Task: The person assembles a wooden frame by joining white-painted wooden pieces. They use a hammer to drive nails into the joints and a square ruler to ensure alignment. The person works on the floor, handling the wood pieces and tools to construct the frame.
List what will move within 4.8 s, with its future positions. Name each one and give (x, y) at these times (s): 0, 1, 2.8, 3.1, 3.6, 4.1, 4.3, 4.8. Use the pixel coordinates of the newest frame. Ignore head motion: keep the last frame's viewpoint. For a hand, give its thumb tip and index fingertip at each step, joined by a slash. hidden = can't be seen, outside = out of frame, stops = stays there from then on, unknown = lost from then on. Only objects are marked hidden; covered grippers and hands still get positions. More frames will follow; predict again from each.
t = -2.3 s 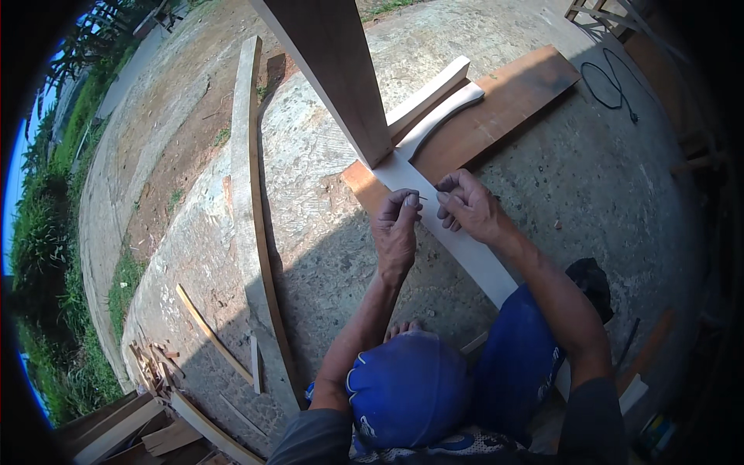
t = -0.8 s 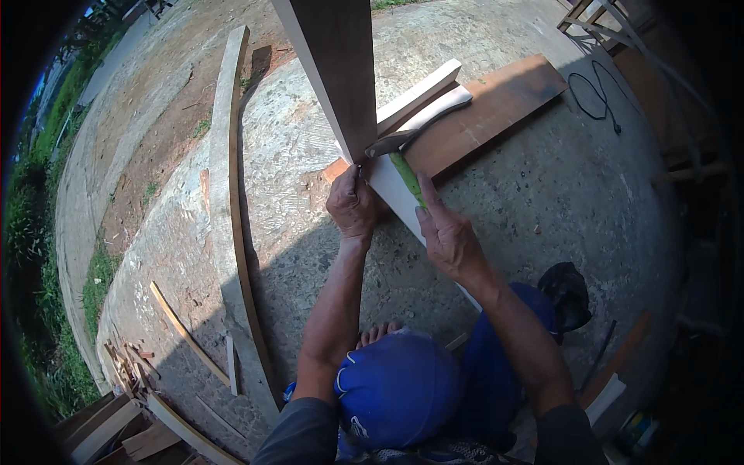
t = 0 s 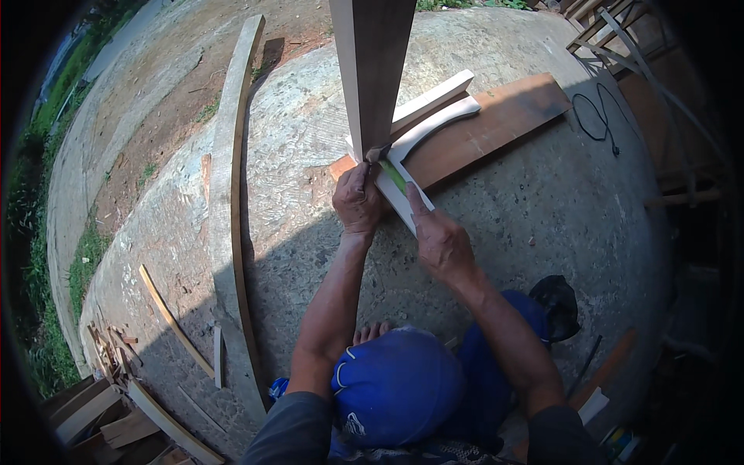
green-handled hammer: (393, 174) (398, 173) (417, 195) (391, 173) (505, 199) (508, 253) stops
left hand: (369, 171)/(367, 162) (393, 192)/(372, 173) (394, 192)/(339, 180) (392, 191)/(340, 178) (380, 186)/(336, 171) (374, 170)/(336, 160) (391, 174)/(351, 158) (414, 175)/(375, 152)
right hand: (420, 224)/(414, 182) (422, 222)/(420, 182) (418, 228)/(411, 189) (418, 225)/(409, 183) (498, 230)/(504, 203) (525, 295)/(535, 281) (528, 369)/(540, 359) (497, 406)/(509, 401)

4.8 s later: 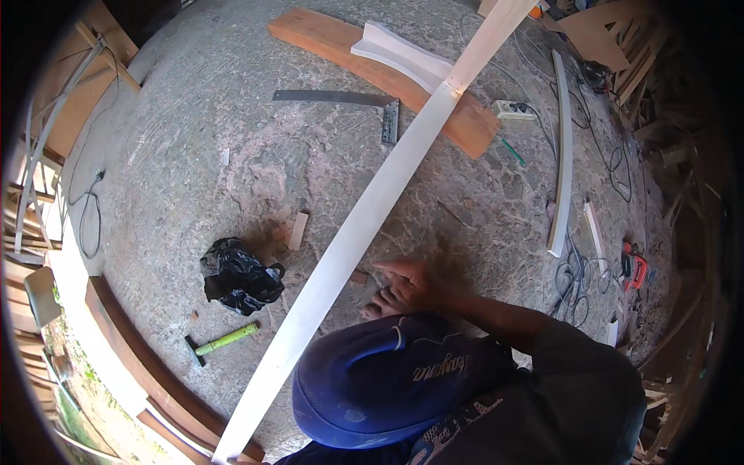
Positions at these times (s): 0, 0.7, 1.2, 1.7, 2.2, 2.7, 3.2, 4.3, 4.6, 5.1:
green-handled hammer: (217, 343) (217, 343) (217, 343) (217, 343) (217, 343) (217, 343) (217, 343) (223, 338) (213, 321) (133, 442)
metal try square: (357, 100) (357, 100) (321, 74) (115, 392) (180, 419) (184, 425) (184, 423) (179, 442) stops
left hand: (214, 430)/(219, 446) (233, 448)/(244, 463) (234, 447)/outside (216, 446)/outside (225, 462)/(222, 464) (229, 461)/(227, 460) (229, 463)/outside (202, 436)/(206, 437) stops
right hand: (385, 282)/(375, 263) (396, 96)/(400, 91) (365, 53)/(357, 59) (146, 396)/(139, 390) (209, 431)/(201, 428) (216, 439)/(210, 436) (217, 438)/(211, 433) (211, 352)/(197, 336) (220, 325)/(211, 310) (125, 424)/(124, 423)

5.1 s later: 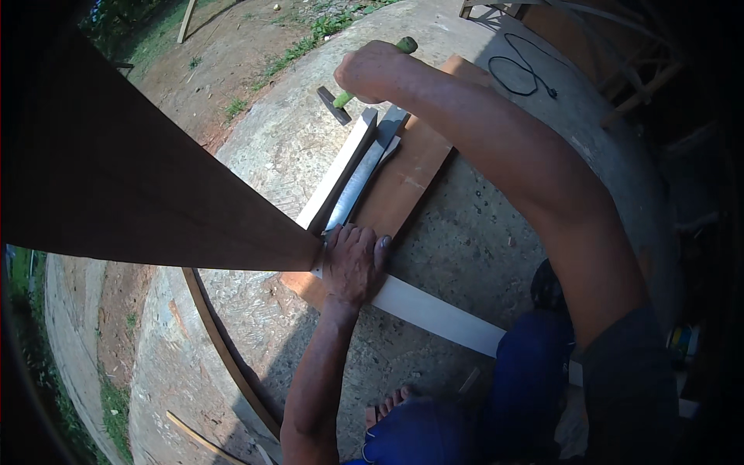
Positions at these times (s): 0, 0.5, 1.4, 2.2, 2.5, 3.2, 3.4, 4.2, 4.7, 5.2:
green-handled hammer: (351, 92) (343, 106) (466, 217) (468, 246) stops
metal try square: (355, 186) (353, 189) (354, 187) (413, 166) (429, 161) stops
small metal nail: hidden hidden hidden hidden hidden hidden hidden hidden (490, 253) (448, 228)
left hand: (383, 238)/(374, 242) (384, 237)/(374, 243) (381, 236)/(370, 242) (379, 237)/(366, 223) (377, 237)/(365, 226) (354, 236)/(347, 224) (355, 236)/(349, 225) (362, 237)/(357, 228) (361, 240)/(356, 231) (337, 282)/(327, 275)
right hand: (369, 85)/(363, 83) (346, 104)/(341, 101) (477, 229)/(474, 213) (441, 218)/(433, 216) (473, 221)/(466, 206) (552, 299)/(548, 297) (546, 289)/(545, 288) (551, 282)/(553, 281) (488, 259)/(493, 252) (457, 241)/(451, 232)

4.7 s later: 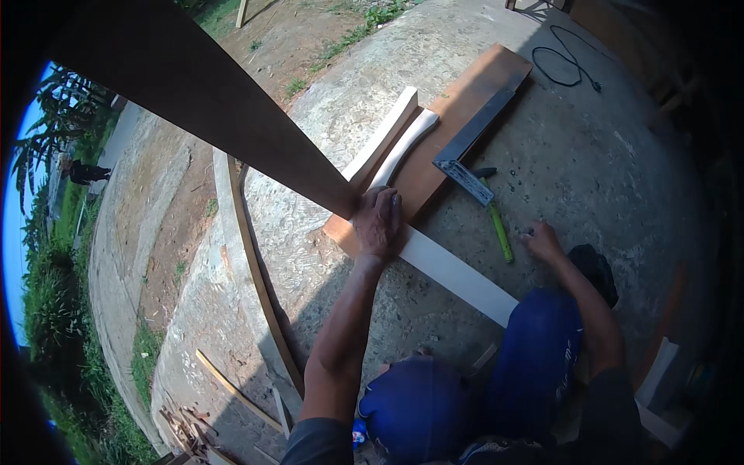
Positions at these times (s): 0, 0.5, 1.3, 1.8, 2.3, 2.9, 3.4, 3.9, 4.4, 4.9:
green-handled hammer: (496, 219) (496, 219) (496, 219) (496, 219) (496, 219) (503, 197) (402, 177) (373, 201) stops
small metal nail: (524, 235) (478, 198) (367, 204) hidden hidden hidden hidden hidden hidden hidden
left hand: (396, 200)/(393, 192) (372, 235)/(364, 229) (368, 215)/(364, 207) (377, 208)/(367, 212) (372, 202)/(367, 201) (374, 201)/(371, 198) (367, 203)/(363, 198) stops
right hand: (521, 240)/(527, 234) (485, 211)/(481, 203) (371, 194)/(369, 187) (370, 202)/(362, 194) (477, 162)/(470, 152) (503, 203)/(505, 197) (434, 214)/(435, 174) (413, 249)/(405, 210) stops

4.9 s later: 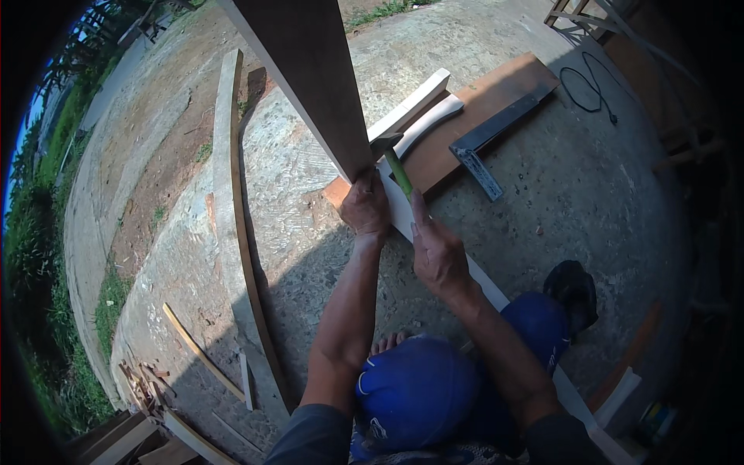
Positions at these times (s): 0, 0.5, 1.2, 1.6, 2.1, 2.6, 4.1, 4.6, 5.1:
green-handled hammer: (398, 170) (396, 183) (399, 186) (399, 178) (406, 179) (409, 204) (419, 252) stops
small metal nail: hidden hidden hidden hidden hidden hidden hidden (413, 259) (373, 212)
left hand: (376, 175)/(373, 171) (385, 196)/(336, 181) (387, 198)/(339, 176) (386, 196)/(338, 176) (385, 197)/(336, 178) (379, 195)/(332, 180) (390, 263)/(386, 243) (407, 247)/(435, 251) (379, 214)/(381, 215)
right hand: (418, 232)/(419, 190) (418, 235)/(424, 194) (420, 238)/(425, 196) (416, 237)/(426, 194) (418, 237)/(432, 202) (410, 248)/(420, 209) (590, 305)/(592, 302) (418, 265)/(421, 251) (414, 255)/(419, 227)

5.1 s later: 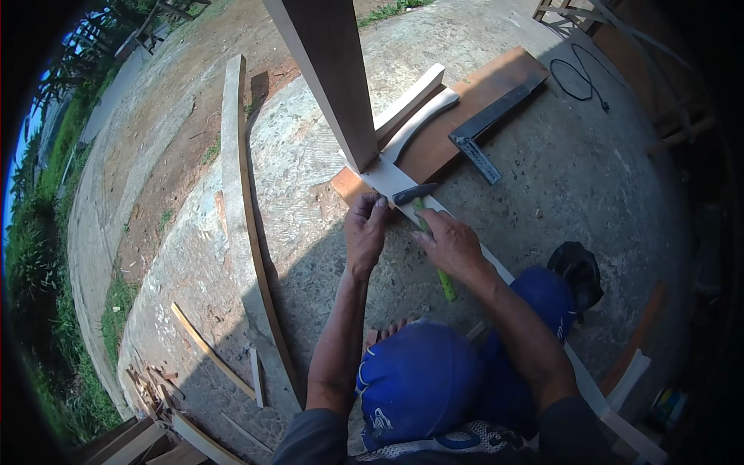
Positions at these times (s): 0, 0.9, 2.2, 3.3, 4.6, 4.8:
green-handled hammer: (427, 227) (439, 201) (410, 171) (416, 160) (393, 173) (397, 172)
small metal nail: (379, 198) (372, 163) (380, 161) hidden hidden hidden
left hand: (385, 200)/(387, 201) (371, 167)/(370, 161) (384, 169)/(379, 160) (393, 183)/(376, 193) (392, 177)/(379, 190) (396, 183)/(384, 196)
right hand: (420, 237)/(423, 210) (429, 220)/(439, 222) (422, 224)/(423, 188) (432, 221)/(438, 181) (425, 215)/(418, 177) (428, 211)/(425, 171)

